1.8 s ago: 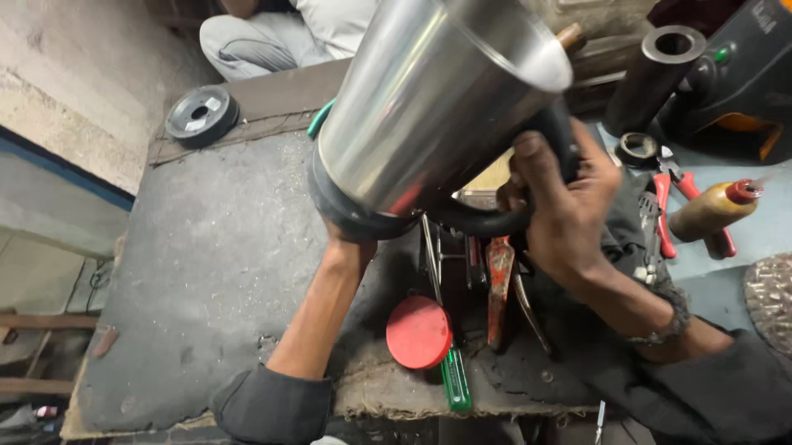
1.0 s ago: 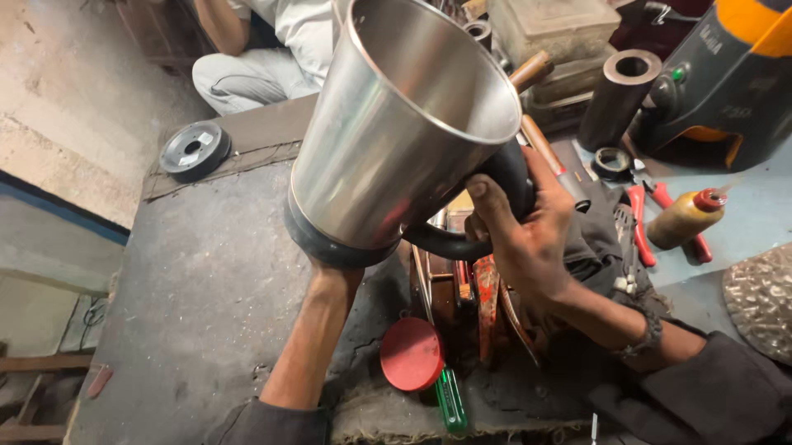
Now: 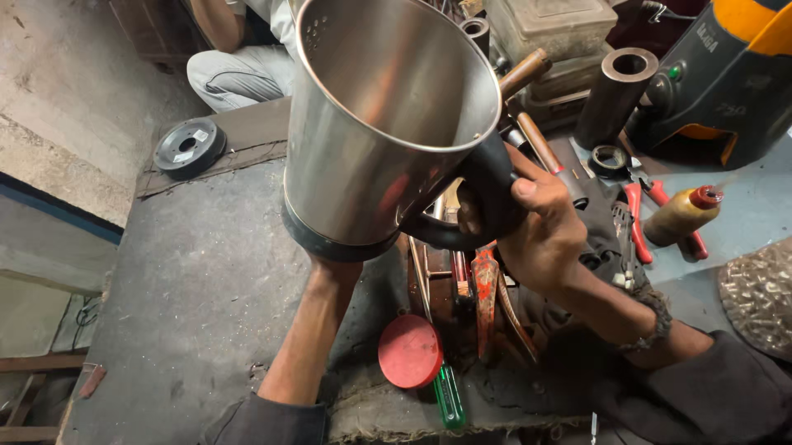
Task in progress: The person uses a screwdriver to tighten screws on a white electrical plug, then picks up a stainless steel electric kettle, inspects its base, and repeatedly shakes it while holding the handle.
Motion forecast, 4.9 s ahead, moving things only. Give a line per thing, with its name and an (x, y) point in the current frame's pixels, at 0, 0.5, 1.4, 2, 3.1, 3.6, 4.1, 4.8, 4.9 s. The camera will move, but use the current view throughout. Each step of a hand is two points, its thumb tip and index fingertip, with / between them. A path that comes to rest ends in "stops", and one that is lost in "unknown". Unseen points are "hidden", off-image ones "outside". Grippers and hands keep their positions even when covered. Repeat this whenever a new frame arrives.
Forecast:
stainless steel electric kettle: (386, 126) (387, 126) (396, 127) (389, 127) (387, 130) (439, 116) (408, 133) (395, 135) (398, 133)
round black kettle power base: (332, 244) (331, 243) (325, 243) (326, 245) (328, 240) (332, 220) (335, 244) stops
left hand: (401, 186)/(380, 154) (398, 186)/(388, 152) (390, 213)/(346, 171) (385, 209)/(349, 174) (369, 199)/(336, 166) (339, 196)/(334, 171) (377, 214)/(341, 176) (364, 214)/(349, 186) (363, 211)/(350, 185)
right hand: (526, 183)/(466, 156) (519, 189)/(467, 155) (538, 160)/(484, 169) (525, 160)/(469, 174) (528, 158)/(460, 134) (564, 152)/(545, 147) (494, 177)/(500, 126) (515, 195)/(486, 142) (523, 186)/(491, 133)

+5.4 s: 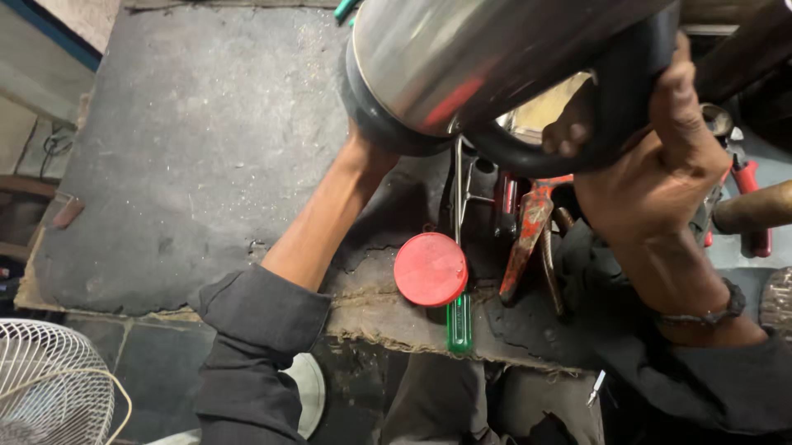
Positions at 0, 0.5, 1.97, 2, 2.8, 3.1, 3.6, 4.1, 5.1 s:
stainless steel electric kettle: (507, 59) (521, 62) (567, 70) (566, 71) (531, 76) (506, 82) (522, 80) (401, 79) (301, 43)
round black kettle power base: (384, 126) (401, 128) (351, 71) (351, 71) (315, 61) (324, 64) (291, 69) (192, 54) (410, 97)
left hand: (397, 80)/(403, 55) (354, 75)/(407, 52) (289, 50)/(307, 19) (289, 50)/(307, 20) (260, 43)/(264, 11) (283, 54)/(278, 16) (272, 51)/(262, 11) (150, 10)/outside (347, 94)/(368, 74)
right hand: (689, 87)/(629, 58) (726, 97)/(666, 40) (706, 87)/(650, 109) (704, 86)/(649, 107) (623, 82)/(608, 70) (559, 103)/(574, 77) (646, 84)/(626, 72) (501, 61)/(490, 54) (481, 110)/(521, 86)

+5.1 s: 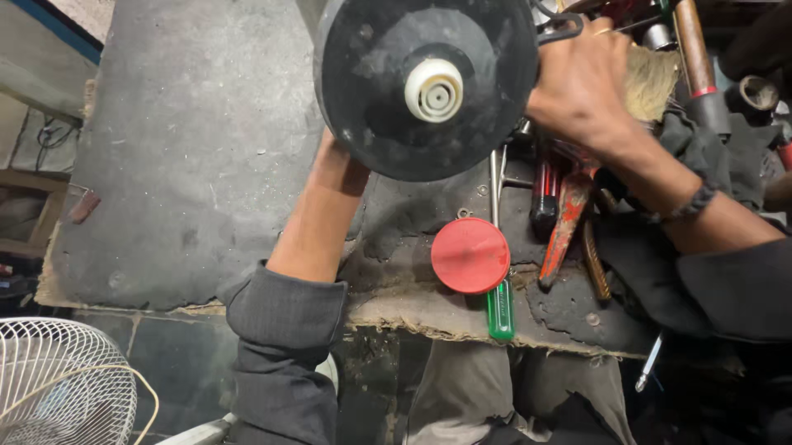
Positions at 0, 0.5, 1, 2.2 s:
round black kettle power base: (427, 77) (434, 88) (450, 112) (436, 182)
small green tester screwdriver: hidden hidden (668, 57) (614, 172)
left hand: (363, 75)/(381, 53) (369, 95)/(386, 71) (386, 100)/(405, 96) (388, 176)/(395, 154)
right hand: (499, 89)/(541, 63) (496, 81)/(527, 52) (643, 82)/(646, 57) (610, 221)/(636, 149)

